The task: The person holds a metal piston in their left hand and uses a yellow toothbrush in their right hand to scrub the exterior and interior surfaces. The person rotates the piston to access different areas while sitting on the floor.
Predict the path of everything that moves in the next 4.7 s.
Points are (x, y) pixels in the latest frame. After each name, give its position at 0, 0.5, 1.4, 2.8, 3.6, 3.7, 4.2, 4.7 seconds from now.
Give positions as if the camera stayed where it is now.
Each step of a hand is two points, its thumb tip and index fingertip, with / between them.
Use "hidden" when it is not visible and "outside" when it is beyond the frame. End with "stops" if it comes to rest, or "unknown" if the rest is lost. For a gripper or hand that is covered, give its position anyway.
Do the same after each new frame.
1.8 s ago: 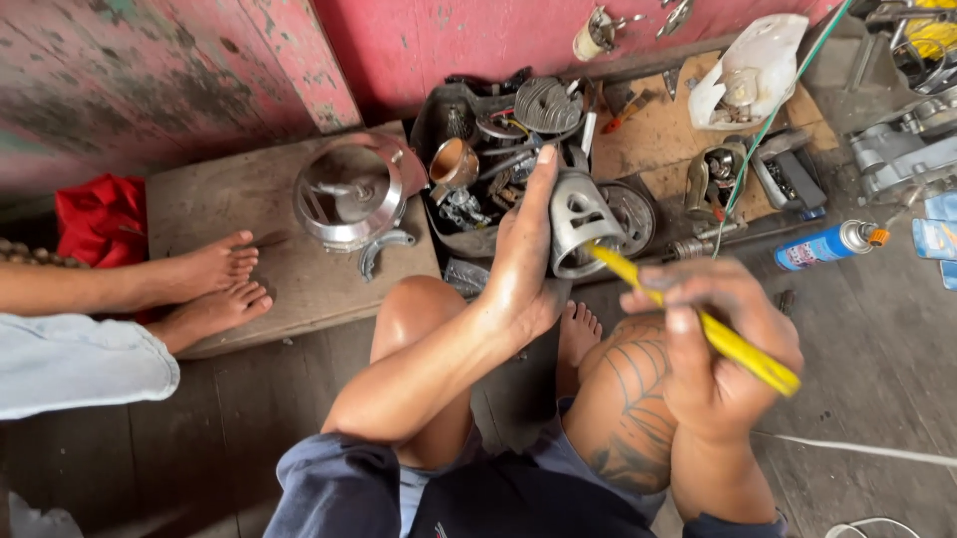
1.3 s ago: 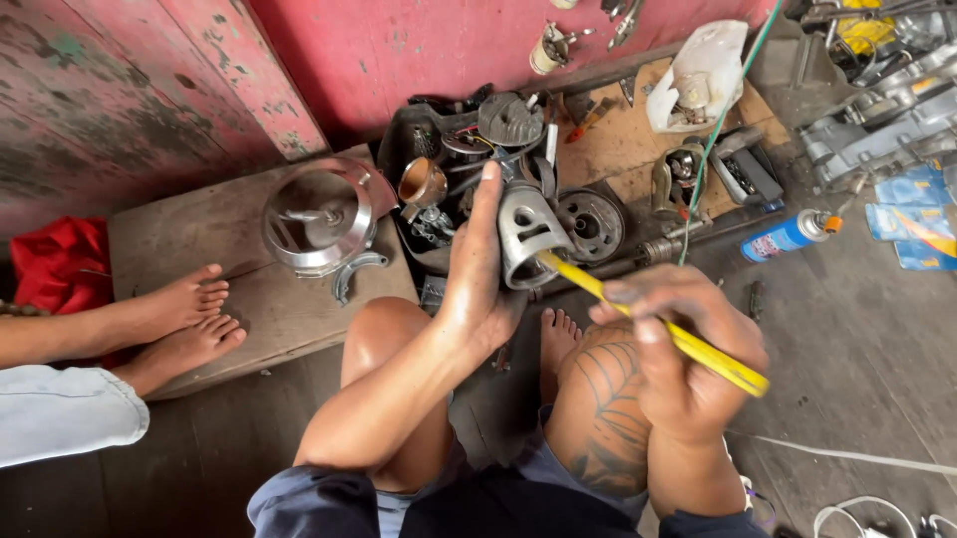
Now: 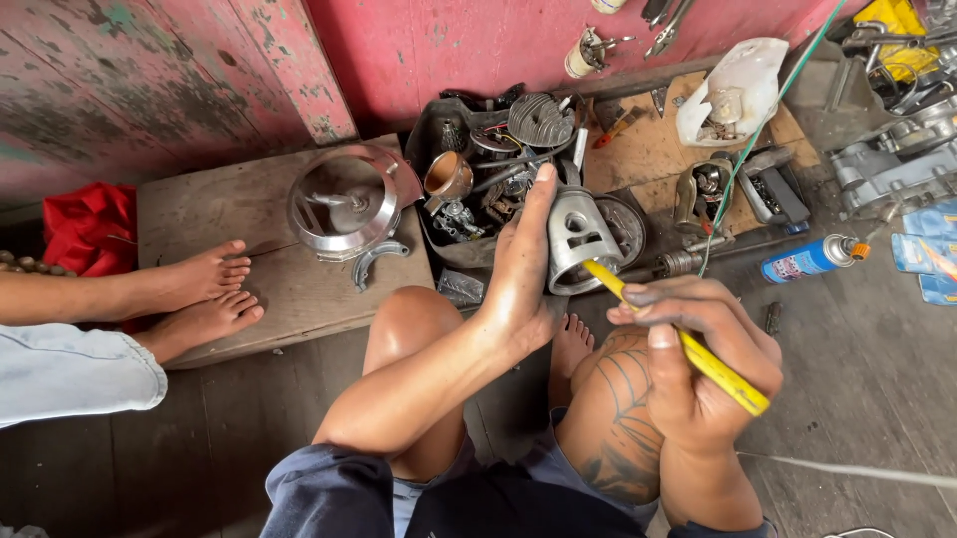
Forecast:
yellow toothbrush: (670, 332) (673, 323) (685, 339) (704, 343) (682, 335) (681, 324) (674, 323) (671, 322)
left hand: (547, 168)/(572, 201) (542, 164)/(573, 192) (549, 163)/(578, 203) (567, 165)/(585, 198) (555, 166)/(575, 198) (555, 169)/(574, 204) (551, 171)/(570, 210) (542, 171)/(561, 196)
right hand: (665, 318)/(641, 319) (667, 305)/(648, 305) (683, 325)/(656, 323) (704, 330)/(676, 331) (681, 322)/(653, 323) (666, 302)/(641, 302) (656, 301)/(631, 301) (656, 306)/(632, 309)

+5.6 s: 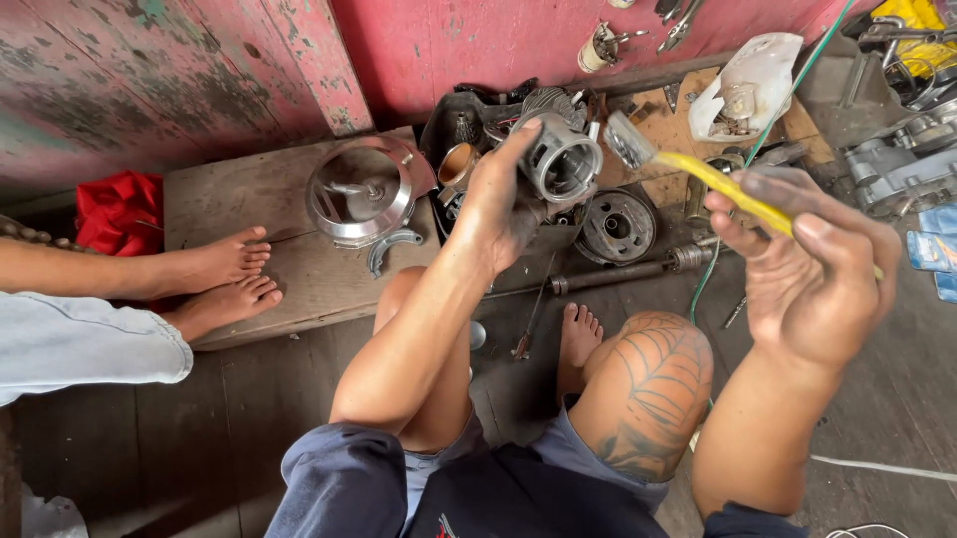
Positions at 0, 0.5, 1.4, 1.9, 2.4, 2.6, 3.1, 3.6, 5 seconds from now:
silver metal piston: (559, 160) (550, 172) (607, 201) (550, 227) (563, 254) (570, 255) (579, 250) (583, 252) (565, 223)
yellow toothbrush: (740, 194) (683, 193) (825, 35) (669, 219) (660, 239) (656, 255) (662, 249) (675, 240) (693, 233)
left hand: (536, 124)/(554, 129) (586, 199)/(557, 126) (624, 245)/(631, 152) (545, 275)/(562, 175) (569, 290)/(574, 203) (570, 290)/(580, 203) (571, 296)/(588, 197) (573, 296)/(592, 197) (580, 270)/(570, 175)
right hand: (802, 232)/(757, 190) (699, 224)/(709, 205) (876, 12)/(781, 68) (662, 211)/(683, 214) (646, 228)/(677, 225) (634, 250)/(668, 241) (646, 240)/(682, 236) (656, 230)/(690, 229) (675, 231)/(707, 226)

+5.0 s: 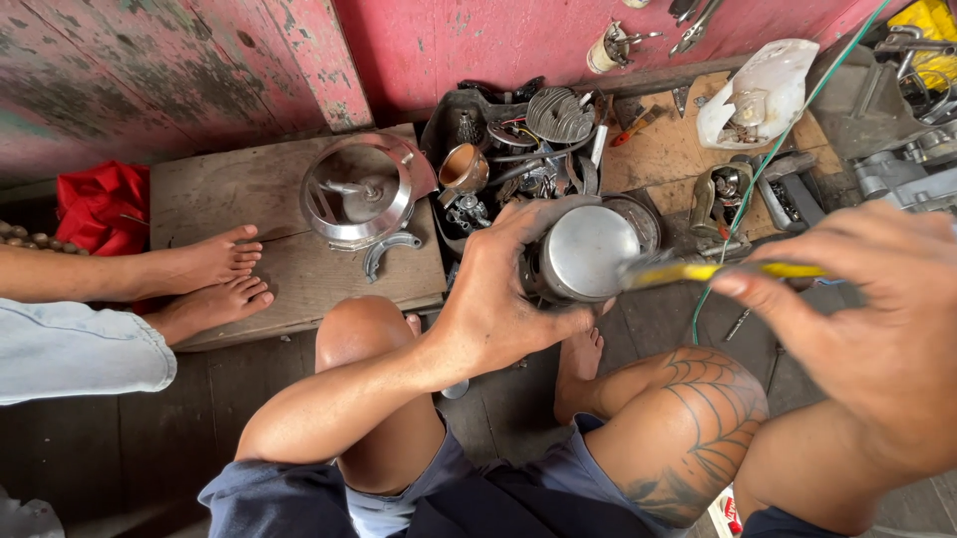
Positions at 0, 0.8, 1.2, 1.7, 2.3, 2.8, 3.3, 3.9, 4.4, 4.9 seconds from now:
silver metal piston: (586, 254) (592, 253) (587, 241) (578, 233) (579, 223) (575, 217) (579, 216) (581, 214) (579, 222) (582, 225)
yellow toothbrush: (727, 271) (703, 296) (728, 263) (731, 236) (728, 240) (725, 236) (707, 253) (735, 220) (712, 240) (705, 252)
left hand: (601, 306)/(594, 201) (593, 307)/(590, 206) (623, 289)/(580, 198) (621, 266)/(551, 188) (622, 264)/(545, 182) (621, 257)/(540, 176) (624, 250)/(543, 181) (634, 241)/(545, 178) (624, 260)/(541, 185) (636, 261)/(550, 186)
right hand: (706, 267)/(742, 263) (686, 297)/(731, 280) (709, 264)/(746, 253) (710, 234)/(752, 229) (704, 238)/(743, 222) (706, 240)/(740, 226) (687, 250)/(725, 243) (709, 219)/(754, 214) (678, 252)/(719, 234) (677, 255)/(706, 246)

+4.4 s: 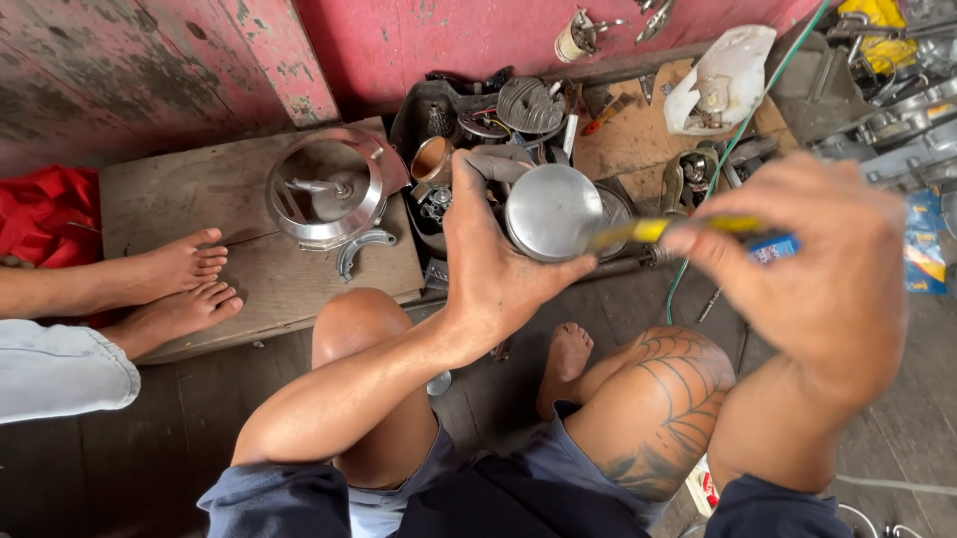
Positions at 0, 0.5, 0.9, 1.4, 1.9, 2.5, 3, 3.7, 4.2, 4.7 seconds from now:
silver metal piston: (553, 214) (557, 217) (558, 213) (556, 213) (554, 209) (566, 222) (561, 216) (567, 223) (578, 232) (582, 241)
yellow toothbrush: (685, 227) (678, 239) (703, 203) (698, 202) (694, 212) (681, 243) (694, 229) (684, 242) (701, 234) (715, 227)
left hand: (600, 250)/(513, 177) (611, 251)/(523, 178) (608, 236)/(520, 172) (610, 234)/(521, 175) (606, 236)/(519, 174) (617, 259)/(531, 181) (600, 253)/(521, 178) (613, 261)/(529, 181) (623, 269)/(546, 191) (616, 243)/(552, 201)
right hand: (652, 240)/(691, 221) (651, 243)/(679, 233) (678, 201)/(716, 199) (670, 203)/(704, 196) (664, 216)/(704, 206) (653, 250)/(680, 238) (671, 235)/(697, 223) (661, 250)/(682, 233) (676, 244)/(708, 223) (697, 229)/(736, 221)

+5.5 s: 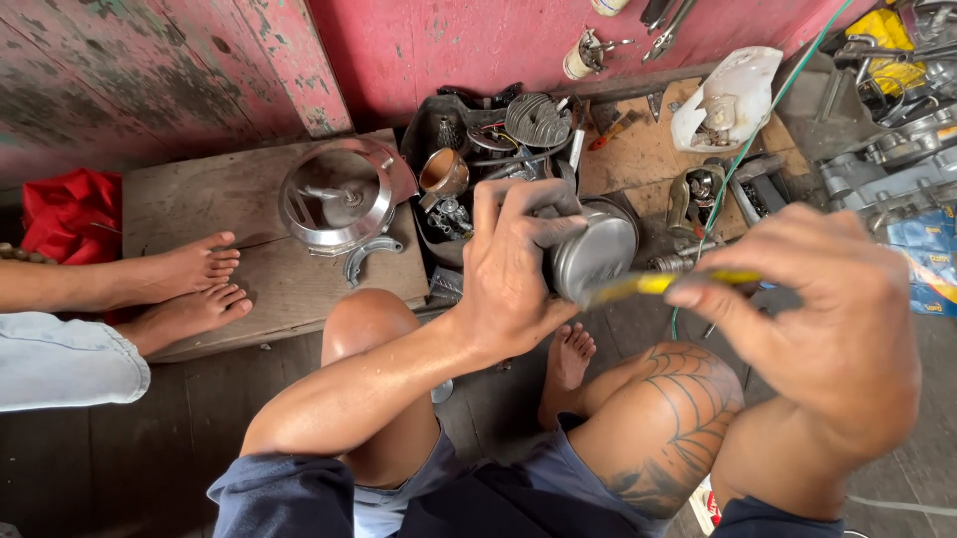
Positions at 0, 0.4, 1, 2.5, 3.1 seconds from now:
yellow toothbrush: (679, 281) (697, 264) (705, 263) (688, 279) (677, 274)
left hand: (610, 289)/(574, 218) (601, 262)/(571, 228) (585, 246)/(577, 237) (578, 275)/(571, 223) (599, 270)/(557, 208)
right hand: (659, 287)/(690, 278) (674, 273)/(715, 255) (684, 268)/(725, 257) (671, 285)/(713, 277) (661, 283)/(707, 270)

